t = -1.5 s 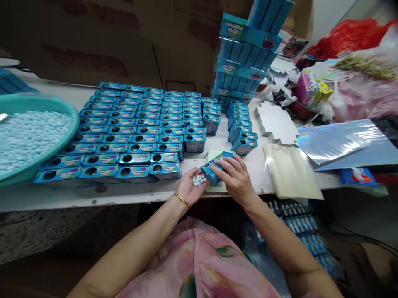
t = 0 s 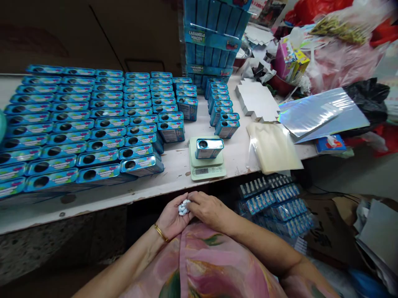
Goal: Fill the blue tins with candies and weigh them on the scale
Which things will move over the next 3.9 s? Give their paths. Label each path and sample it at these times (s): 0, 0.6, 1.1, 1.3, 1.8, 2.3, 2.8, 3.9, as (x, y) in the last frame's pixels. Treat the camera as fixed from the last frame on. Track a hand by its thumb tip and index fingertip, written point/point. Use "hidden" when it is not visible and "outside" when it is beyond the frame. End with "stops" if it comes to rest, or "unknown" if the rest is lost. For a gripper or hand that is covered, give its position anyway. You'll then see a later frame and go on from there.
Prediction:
blue candy tin: (209, 148) (209, 148) (209, 148) (209, 148) (209, 149) (201, 161) (205, 150) (193, 115)
handful of pale blue candies: (184, 208) (184, 211) (180, 210) (176, 204) (173, 184) (180, 176) (174, 179) (186, 209)
left hand: (189, 195)/(191, 195) (191, 196)/(193, 197) (188, 196)/(190, 198) (180, 190)/(181, 192) (170, 174)/(176, 170) (178, 163)/(182, 160) (172, 168)/(177, 164) (191, 197)/(195, 195)
right hand: (191, 211)/(188, 209) (190, 214)/(186, 211) (184, 220)/(175, 217) (217, 168)/(224, 153) (213, 155)/(215, 144) (215, 162)/(203, 152) (212, 154)/(212, 142) (195, 212)/(194, 212)

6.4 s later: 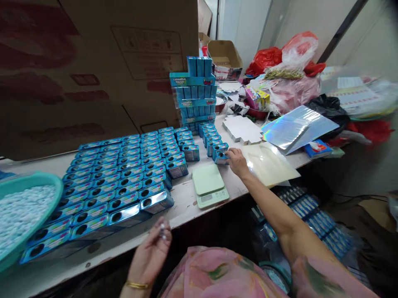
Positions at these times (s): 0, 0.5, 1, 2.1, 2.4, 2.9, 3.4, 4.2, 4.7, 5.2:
blue candy tin: (222, 157) (211, 173) (211, 173) (203, 177) (191, 185) (190, 186) (204, 175) (197, 173) stops
handful of pale blue candies: (163, 232) (181, 229) (180, 224) (185, 211) (188, 199) (188, 200) (186, 202) (196, 233) (194, 233) (195, 224)
left hand: (156, 230)/(156, 219) (180, 224)/(181, 216) (178, 224)/(181, 215) (182, 206)/(187, 201) (185, 193)/(187, 191) (187, 192)/(190, 188) (185, 195)/(187, 190) (198, 219)/(202, 218) (198, 218)/(198, 218) (195, 214)/(200, 210)
right hand: (228, 158)/(224, 154) (220, 169)/(217, 160) (224, 174)/(225, 162) (214, 178)/(210, 170) (206, 188)/(194, 185) (207, 190)/(194, 188) (212, 177)/(211, 169) (203, 232)/(198, 228) (199, 233)/(196, 233) (202, 171)/(197, 172)

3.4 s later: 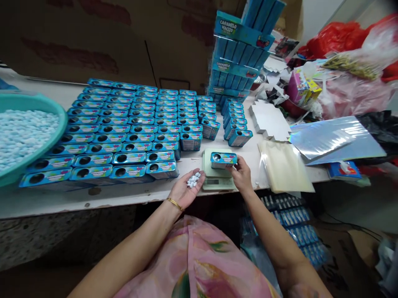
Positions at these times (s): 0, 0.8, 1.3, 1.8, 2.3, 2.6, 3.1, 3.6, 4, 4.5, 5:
blue candy tin: (223, 161) (226, 159) (226, 159) (226, 159) (226, 159) (226, 159) (226, 159) (226, 159) (226, 159) (223, 160) (192, 148)
handful of pale blue candies: (193, 180) (196, 213) (194, 213) (197, 204) (195, 206) (194, 207) (197, 207) (196, 199) (198, 211) (197, 211) (188, 210)
left hand: (194, 172)/(197, 168) (201, 200)/(205, 201) (200, 199)/(202, 200) (199, 194)/(205, 193) (198, 197)/(203, 195) (198, 197)/(203, 194) (200, 196)/(204, 193) (198, 190)/(206, 185) (203, 201)/(209, 196) (201, 201)/(208, 196) (193, 200)/(200, 195)
right hand: (228, 164)/(229, 156) (203, 215)/(199, 209) (201, 215)/(197, 214) (224, 156)/(217, 155) (245, 164)/(242, 157) (236, 165)/(238, 153) (206, 205)/(205, 203) (227, 163)/(221, 160) (209, 215)/(206, 212) (229, 158)/(225, 151) (198, 152)/(195, 142)

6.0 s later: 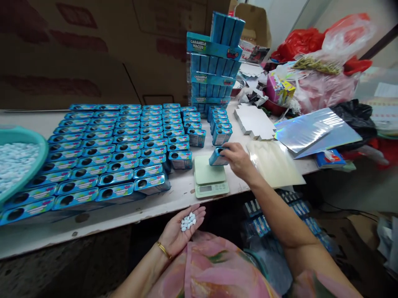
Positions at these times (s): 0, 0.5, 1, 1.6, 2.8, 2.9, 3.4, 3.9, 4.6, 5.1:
blue candy tin: (219, 156) (214, 165) (214, 165) (205, 173) (201, 176) (202, 177) (213, 162) stops
handful of pale blue candies: (188, 221) (185, 222) (187, 222) (187, 198) (187, 189) (187, 188) (182, 202) (188, 219) (189, 210) (192, 186)
left hand: (192, 211)/(197, 205) (189, 211)/(195, 204) (189, 210)/(197, 204) (186, 187)/(193, 182) unknown
right hand: (223, 156)/(219, 155) (233, 176)/(228, 172) (216, 198)/(213, 192) (215, 172)/(209, 163) (211, 177)/(200, 172) (213, 175)/(204, 168) (219, 172)/(221, 160) (193, 223)/(187, 214) (193, 209)/(187, 207) (208, 160)/(202, 160)

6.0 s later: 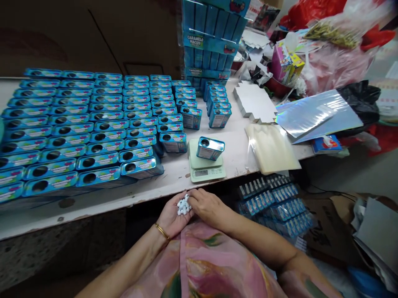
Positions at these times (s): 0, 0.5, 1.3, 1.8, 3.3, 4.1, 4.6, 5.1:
blue candy tin: (210, 148) (210, 148) (210, 148) (200, 149) (168, 152) stops
blue candy tin: (219, 118) (219, 118) (219, 118) (219, 118) (225, 144) (228, 141) stops
handful of pale blue candies: (183, 205) (185, 199) (181, 197) (166, 206) (192, 173) (190, 207) (189, 198) (193, 195)
left hand: (188, 194)/(189, 192) (187, 189)/(191, 186) (182, 187)/(187, 184) (169, 195)/(171, 194) (198, 162)/(200, 162) (194, 194)/(196, 194) (195, 187)/(201, 185) (199, 188)/(204, 186)
right hand: (193, 206)/(190, 204) (199, 189)/(195, 188) (204, 168)/(200, 156) (202, 154)/(198, 140) (227, 144)/(224, 137) (199, 207)/(196, 206) (193, 203)/(190, 200) (196, 204)/(193, 202)

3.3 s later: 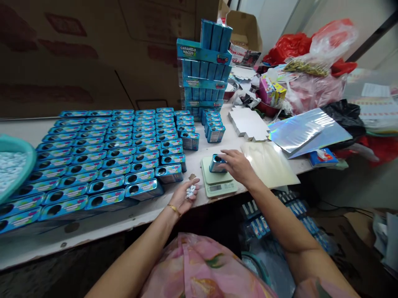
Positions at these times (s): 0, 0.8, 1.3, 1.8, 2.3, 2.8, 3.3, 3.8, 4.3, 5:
blue candy tin: (219, 163) (222, 161) (222, 161) (222, 161) (222, 161) (222, 161) (222, 161) (222, 161) (222, 161) (197, 146)
handful of pale blue candies: (191, 192) (189, 228) (188, 218) (192, 215) (195, 208) (194, 208) (196, 219) (194, 212) (190, 212) (177, 216)
left hand: (196, 181)/(198, 181) (193, 214)/(195, 214) (194, 207)/(199, 205) (198, 207)/(202, 206) (197, 198)/(202, 197) (196, 200)/(200, 196) (199, 207)/(201, 206) (198, 202)/(204, 198) (192, 202)/(197, 200) (182, 207)/(185, 203)
right hand: (221, 163)/(218, 157) (197, 228)/(194, 227) (192, 223)/(189, 221) (194, 224)/(191, 223) (220, 161)/(214, 160) (210, 189)/(204, 185) (203, 217)/(200, 216) (221, 164)/(216, 163) (220, 178)/(215, 170) (202, 147)/(199, 138)

